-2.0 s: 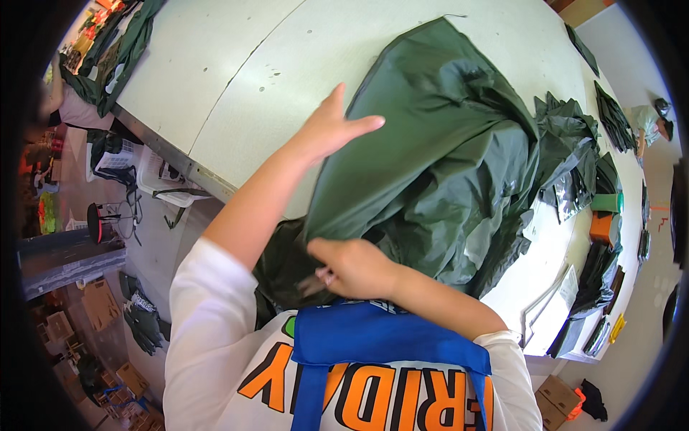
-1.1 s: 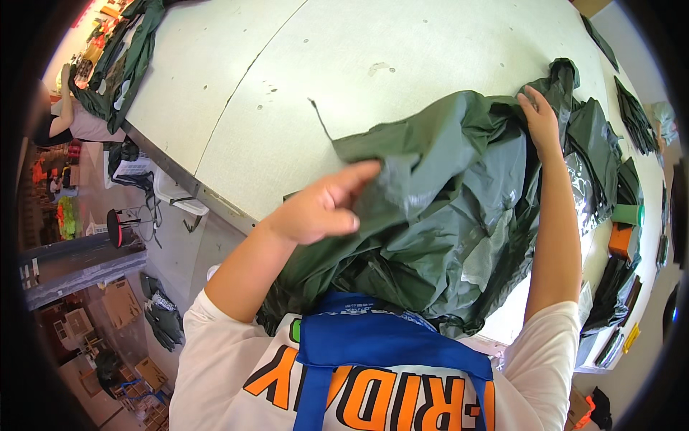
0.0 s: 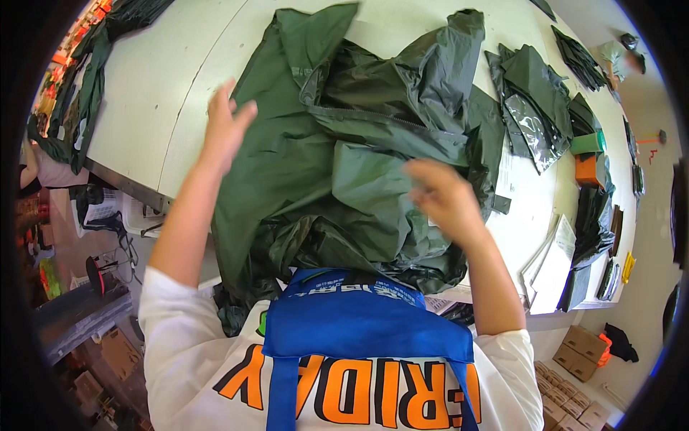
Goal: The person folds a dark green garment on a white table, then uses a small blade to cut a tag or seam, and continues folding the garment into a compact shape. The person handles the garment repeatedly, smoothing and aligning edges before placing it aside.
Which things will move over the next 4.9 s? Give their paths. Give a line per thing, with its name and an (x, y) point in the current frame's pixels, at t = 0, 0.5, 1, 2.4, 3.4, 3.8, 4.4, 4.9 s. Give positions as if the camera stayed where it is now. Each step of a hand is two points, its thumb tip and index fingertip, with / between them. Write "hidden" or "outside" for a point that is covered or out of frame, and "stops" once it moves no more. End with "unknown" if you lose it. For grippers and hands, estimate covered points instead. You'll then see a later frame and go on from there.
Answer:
dark green rain jacket: (355, 156) (356, 174) (355, 180) (341, 160) (332, 152) (319, 179) (287, 188) (284, 194)
small metal thread snips: hidden hidden (536, 239) (383, 86) (353, 104) (329, 120) (276, 199) (288, 187)
left hand: (252, 106)/(232, 80) (268, 264)/(265, 248) (200, 130)/(221, 113) (360, 107)/(355, 90) (278, 142)/(266, 147) (249, 177)/(230, 164) (226, 207)/(215, 208) (197, 203)/(203, 195)
right hand: (416, 200)/(410, 169) (482, 216)/(499, 207) (528, 245)/(537, 244) (368, 101)/(371, 101) (514, 9)/(503, 3) (305, 148)/(308, 117) (269, 212)/(280, 202) (276, 204)/(288, 198)

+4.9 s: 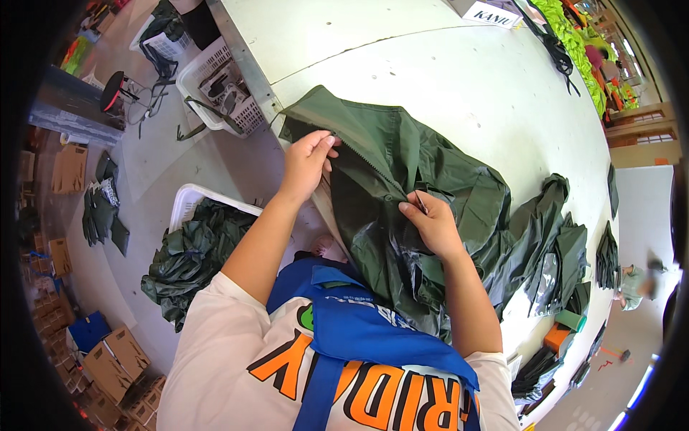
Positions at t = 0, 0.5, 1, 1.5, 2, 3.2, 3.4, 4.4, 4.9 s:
dark green rain jacket: (415, 205) (436, 228) (471, 239) (468, 248) (465, 251) (444, 246) (439, 243) (453, 262) (483, 249)
small metal thread snips: (420, 203) (491, 214) (506, 233) (475, 226) (474, 227) (465, 237) (474, 240) (485, 245) (469, 257)
left hand: (328, 137)/(336, 136) (418, 129)/(419, 125) (445, 241)/(455, 245) (438, 239)/(449, 244) (436, 241)/(446, 244) (433, 185)/(432, 183) (432, 162)/(430, 158) (457, 234)/(464, 232) (447, 249)/(460, 220)
right hand: (402, 206)/(408, 208) (477, 225)/(470, 214) (508, 245)/(504, 222) (465, 240)/(475, 219) (471, 238)/(478, 213) (461, 250)/(465, 236) (464, 248)/(468, 241) (465, 246)/(478, 232) (452, 251)/(473, 225)

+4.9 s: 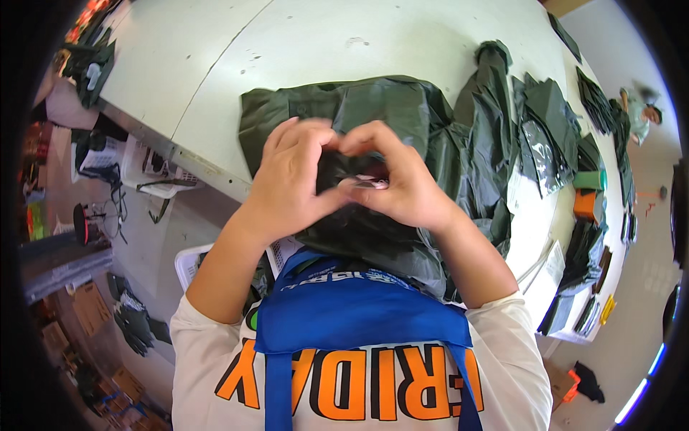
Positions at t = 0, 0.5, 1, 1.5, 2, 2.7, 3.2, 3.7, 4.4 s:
dark green rain jacket: (388, 162) (375, 168) (388, 162) (415, 172) (409, 183) (420, 187) (424, 196) (433, 199) (420, 184)
small metal thread snips: (369, 181) (515, 95) (405, 262) hidden hidden (519, 269) (503, 256) (513, 257) (516, 231)
left hand: (350, 185)/(340, 149) (254, 148)/(241, 114) (429, 180)/(451, 156) (423, 228)/(456, 210) (450, 190)/(446, 190) (462, 191)/(451, 189) (455, 183)/(454, 184) (461, 193)/(458, 191) (452, 186)/(454, 175)
right hand: (345, 186)/(350, 146) (495, 100)/(499, 103) (405, 258)/(401, 246) (491, 223)/(475, 195) (566, 220)/(562, 206) (462, 228)/(482, 220) (465, 245)/(483, 237) (470, 242)/(493, 238) (481, 222)/(490, 217)

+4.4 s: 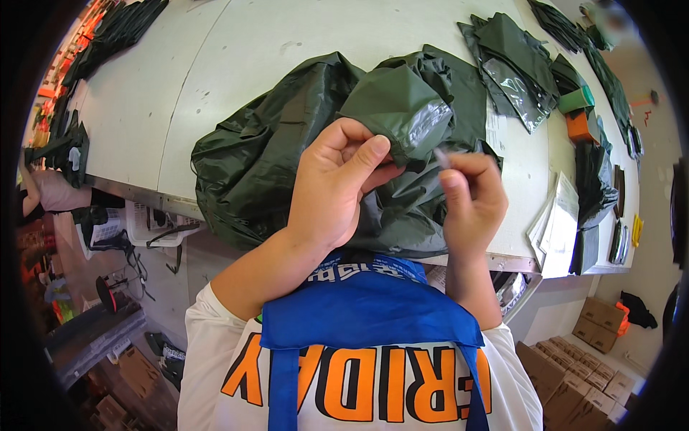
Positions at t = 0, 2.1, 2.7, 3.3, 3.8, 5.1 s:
dark green rain jacket: (344, 151) (337, 146) (336, 166) (343, 150) (361, 145) (381, 134)
small metal thread snips: (442, 158) (508, 122) (490, 143) (513, 148) (532, 152) (532, 152)
left hand: (376, 141)/(382, 130) (361, 106)/(365, 110) (204, 139)/(198, 128) (196, 126)/(208, 122) (272, 106)/(266, 100) (147, 45)/(147, 54)
right hand: (434, 170)/(446, 161) (479, 115)/(489, 109) (481, 148)/(490, 128) (535, 130)/(550, 126) (306, 162)/(309, 159) (525, 210)/(523, 218)

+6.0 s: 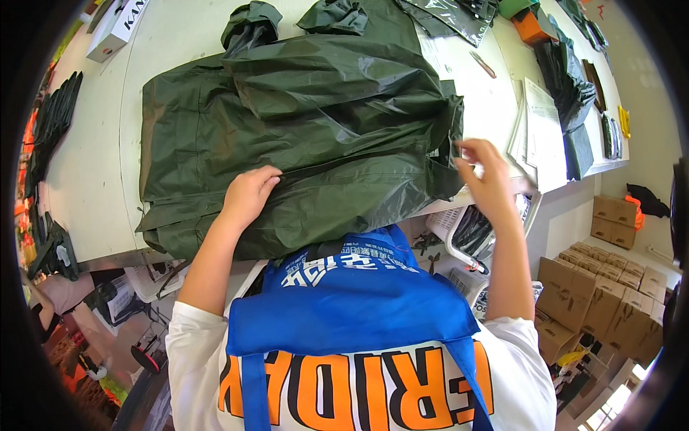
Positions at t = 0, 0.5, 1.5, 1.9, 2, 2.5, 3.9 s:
dark green rain jacket: (301, 140) (300, 140) (291, 147) (299, 142) (291, 138) stops
left hand: (279, 180)/(280, 173) (292, 180)/(290, 175) (294, 188)/(285, 183) (200, 226)/(199, 223) (195, 216)/(193, 216) (206, 229)/(206, 226) (174, 117)/(176, 123)
right hand: (451, 172)/(452, 153) (411, 155)/(412, 151) (436, 147)/(442, 145) (321, 159)/(320, 142) (286, 186)/(285, 172) (293, 187)/(295, 178) (376, 57)/(373, 36)

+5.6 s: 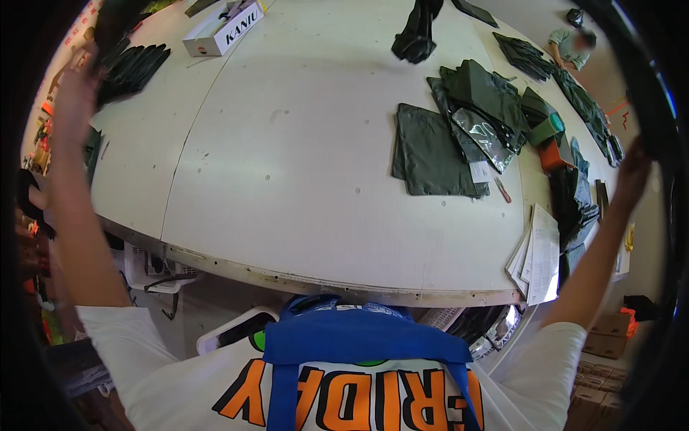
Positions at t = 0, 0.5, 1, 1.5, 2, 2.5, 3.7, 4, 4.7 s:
dark green rain jacket: (418, 27) (351, 155) (351, 176) (344, 172) (346, 174) (336, 193) (292, 189) (307, 185) (319, 197)
left hand: (81, 57)/(88, 44) (194, 194)/(194, 192) (369, 271)/(378, 259) (335, 280)/(331, 262) (322, 290)/(320, 270) (343, 302)/(347, 289) (304, 229)/(284, 185) (322, 244)/(324, 234) (207, 233)/(217, 210)
right hand: (648, 153)/(652, 156) (460, 269)/(466, 264) (443, 312)/(443, 304) (474, 165)/(471, 171) (488, 188)/(500, 182) (474, 225)/(477, 212) (333, 213)/(325, 196) (333, 206)/(339, 196) (369, 280)/(342, 272)

